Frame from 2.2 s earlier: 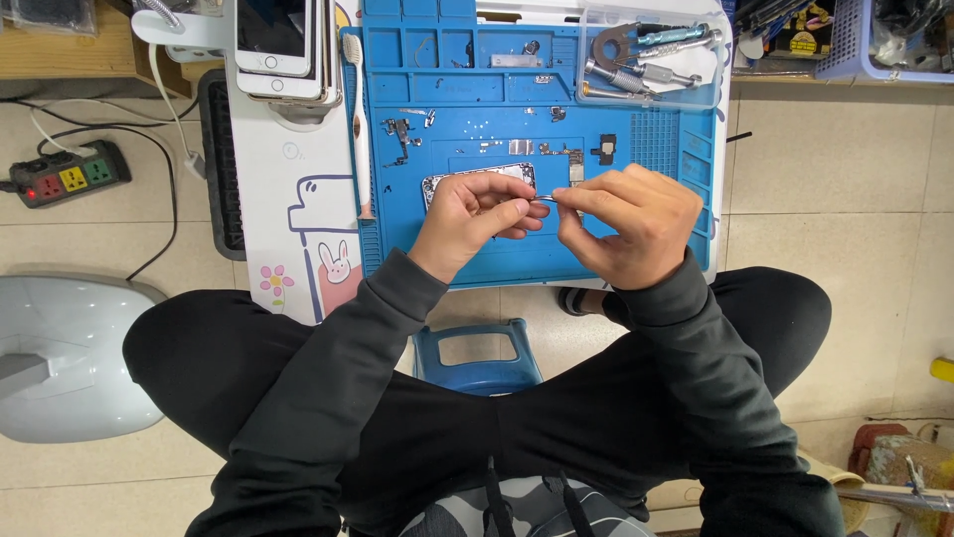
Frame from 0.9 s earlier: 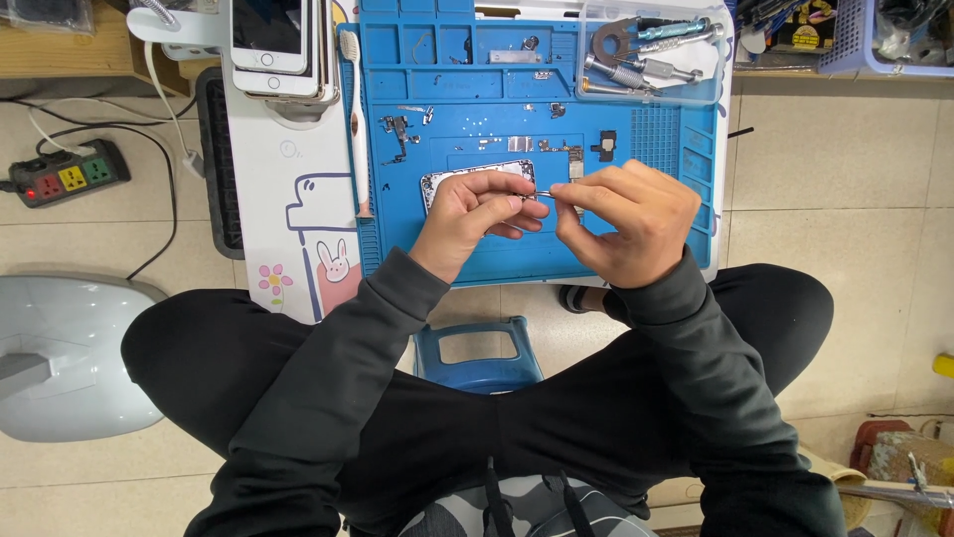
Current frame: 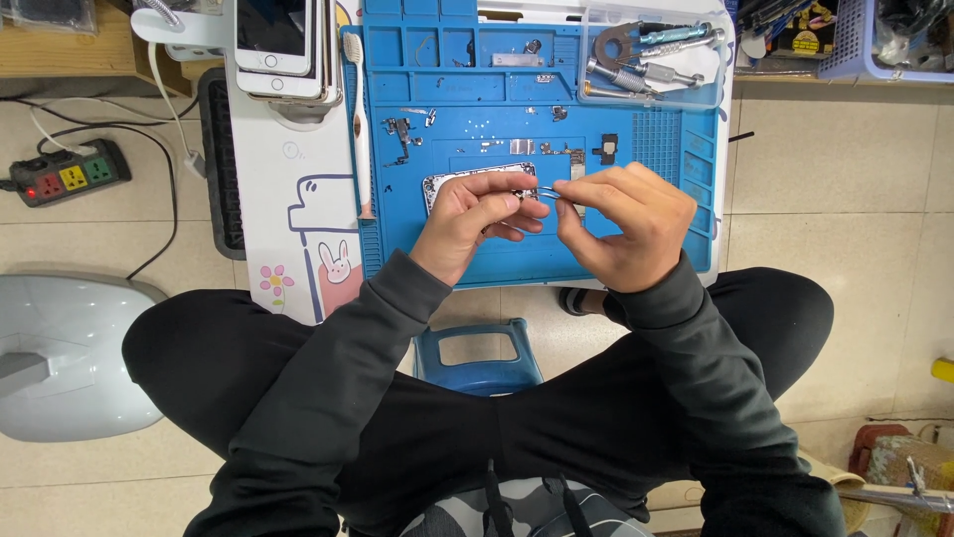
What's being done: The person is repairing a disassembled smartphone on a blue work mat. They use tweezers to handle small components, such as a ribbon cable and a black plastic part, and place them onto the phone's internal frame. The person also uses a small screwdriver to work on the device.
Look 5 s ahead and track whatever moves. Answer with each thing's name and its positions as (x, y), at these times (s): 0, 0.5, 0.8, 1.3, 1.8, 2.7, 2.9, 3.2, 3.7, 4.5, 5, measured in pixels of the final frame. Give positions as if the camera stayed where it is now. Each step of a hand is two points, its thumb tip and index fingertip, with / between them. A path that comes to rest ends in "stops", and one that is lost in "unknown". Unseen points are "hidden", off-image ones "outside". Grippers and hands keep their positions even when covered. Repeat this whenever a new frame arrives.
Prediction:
curved metal tweezers: (558, 195) (568, 203) (566, 202) (565, 199) (566, 198) (564, 198) (565, 198) (566, 198) (567, 199) (572, 200) (581, 198)

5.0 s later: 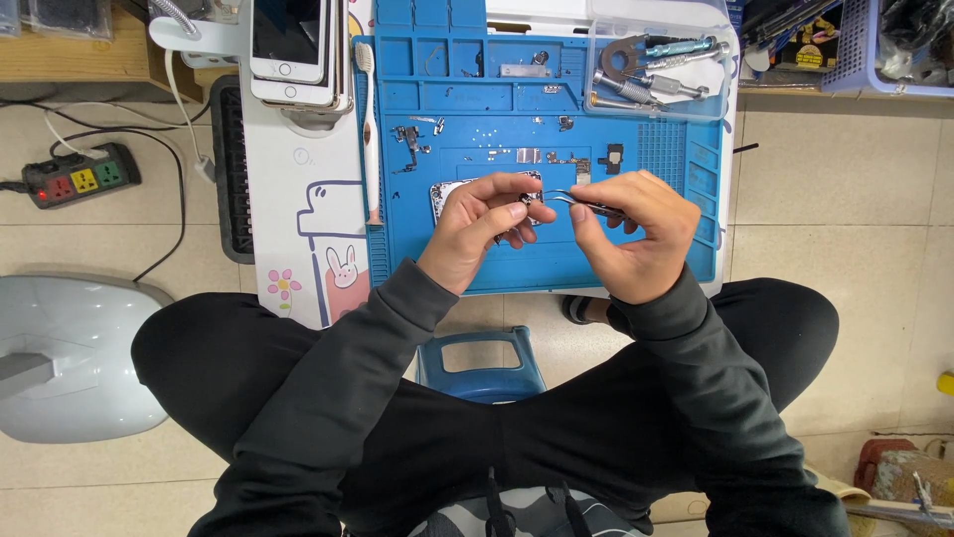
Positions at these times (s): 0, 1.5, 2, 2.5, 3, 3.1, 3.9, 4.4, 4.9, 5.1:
curved metal tweezers: (587, 207) (602, 234) (606, 239) (601, 232) (601, 230) (600, 230) (594, 240) (584, 255) (596, 236) (614, 190)
black charging port flex cable: (528, 198) (547, 212) (551, 216) (552, 222) (550, 220) (551, 219) (540, 189) (546, 192) (522, 153) (449, 107)
left hand: (520, 208)/(541, 185) (543, 216)/(551, 203) (549, 216)/(555, 211) (550, 222)/(558, 218) (547, 220)/(556, 213) (548, 221)/(557, 214) (545, 214)/(555, 212) (526, 198)/(532, 219) (520, 191)/(532, 192) (470, 149)/(485, 142)
right hand: (575, 196)/(569, 193) (551, 213)/(556, 211) (553, 218)/(559, 214) (551, 225)/(561, 227) (551, 224)/(565, 219) (550, 225)/(564, 220) (554, 220)/(556, 223) (564, 217)/(563, 225) (562, 226)/(579, 199) (607, 196)/(604, 172)

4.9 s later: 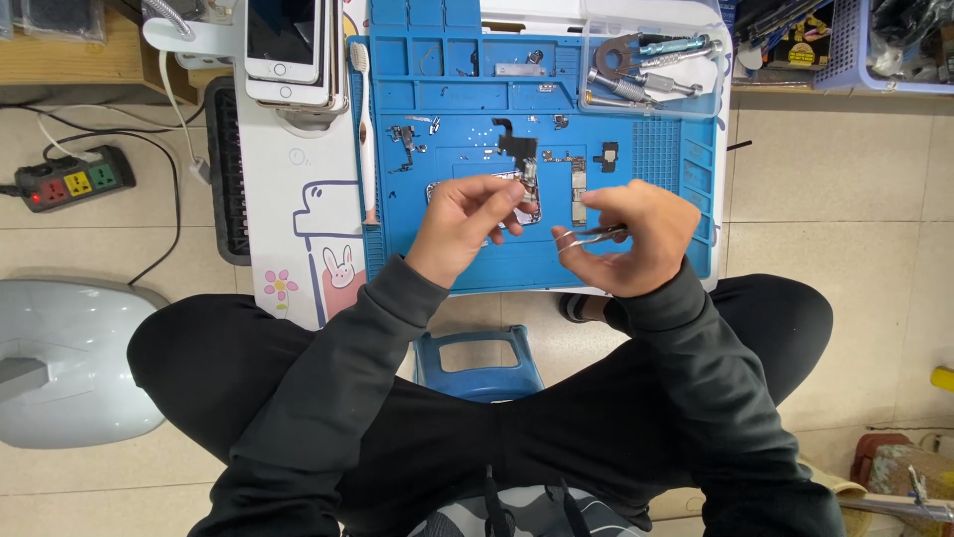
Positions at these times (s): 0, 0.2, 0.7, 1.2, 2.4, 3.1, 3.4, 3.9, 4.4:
curved metal tweezers: (595, 236) (611, 190) (511, 125) (464, 95) (526, 131) (566, 198) (568, 202) (590, 197) (586, 195)
black charging port flex cable: (520, 154) (448, 109) (292, 61) (298, 61) (420, 96) (495, 150) (482, 146) (503, 172) (510, 172)
left hand: (519, 192)/(531, 192) (469, 150)/(483, 143) (324, 81)/(352, 74) (327, 81)/(359, 73) (450, 120)/(458, 113) (519, 169)/(525, 162) (505, 167)/(513, 162) (530, 188)/(536, 181) (536, 194)/(542, 179)
right hand: (560, 225)/(577, 198) (605, 196)/(601, 173) (501, 125)/(496, 116) (465, 91)/(460, 86) (516, 127)/(512, 125) (558, 189)/(554, 181) (560, 195)/(560, 187) (538, 196)/(536, 196) (543, 200)/(539, 195)

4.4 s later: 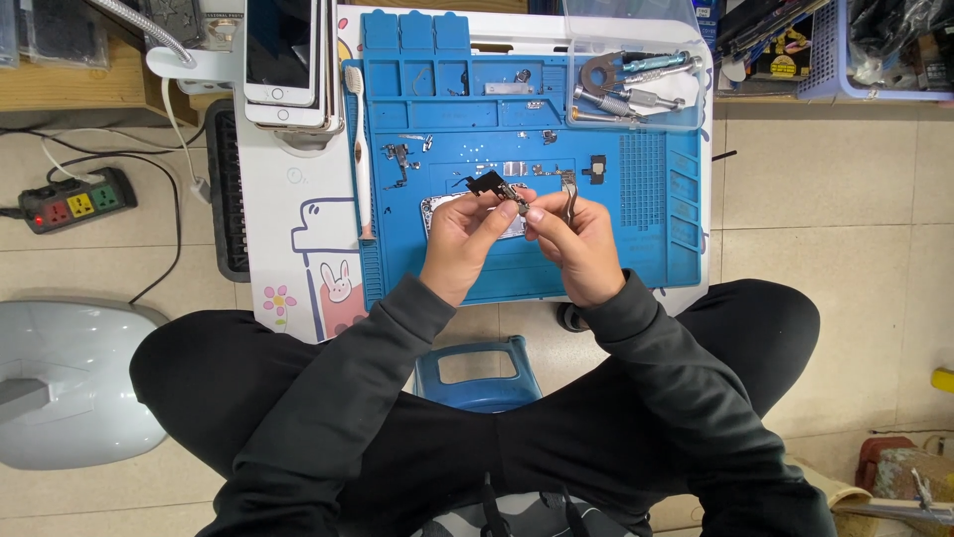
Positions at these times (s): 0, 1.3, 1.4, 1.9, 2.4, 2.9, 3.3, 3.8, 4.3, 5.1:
curved metal tweezers: (569, 206) (561, 200) (562, 200) (566, 220) (564, 225) (577, 217) stops

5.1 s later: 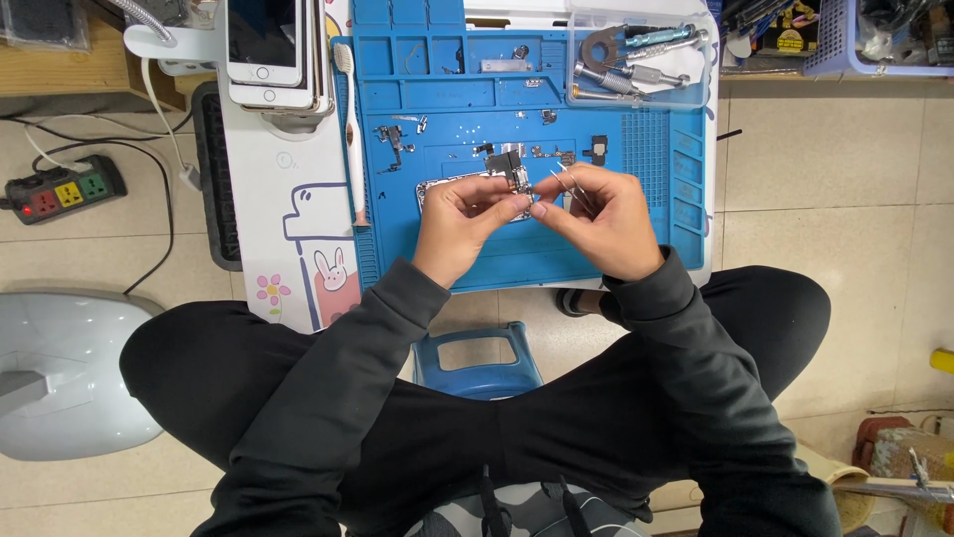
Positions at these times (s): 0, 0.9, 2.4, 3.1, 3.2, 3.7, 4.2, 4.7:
curved metal tweezers: (577, 195) (675, 170) (655, 188) stops
black charging port flex cable: (510, 166) (515, 185) (512, 189) stops
left hand: (530, 203)/(519, 181) (518, 212)/(512, 197) (511, 213)/(513, 169) (512, 217)/(509, 170) (512, 217)/(510, 169) (509, 212)/(511, 171) stops
right hand: (538, 203)/(537, 189) (671, 179)/(677, 160) (535, 217)/(528, 180) (537, 212)/(530, 183) (536, 211)/(529, 183) (543, 209)/(534, 179) (542, 209)/(534, 173) (531, 209)/(535, 177)

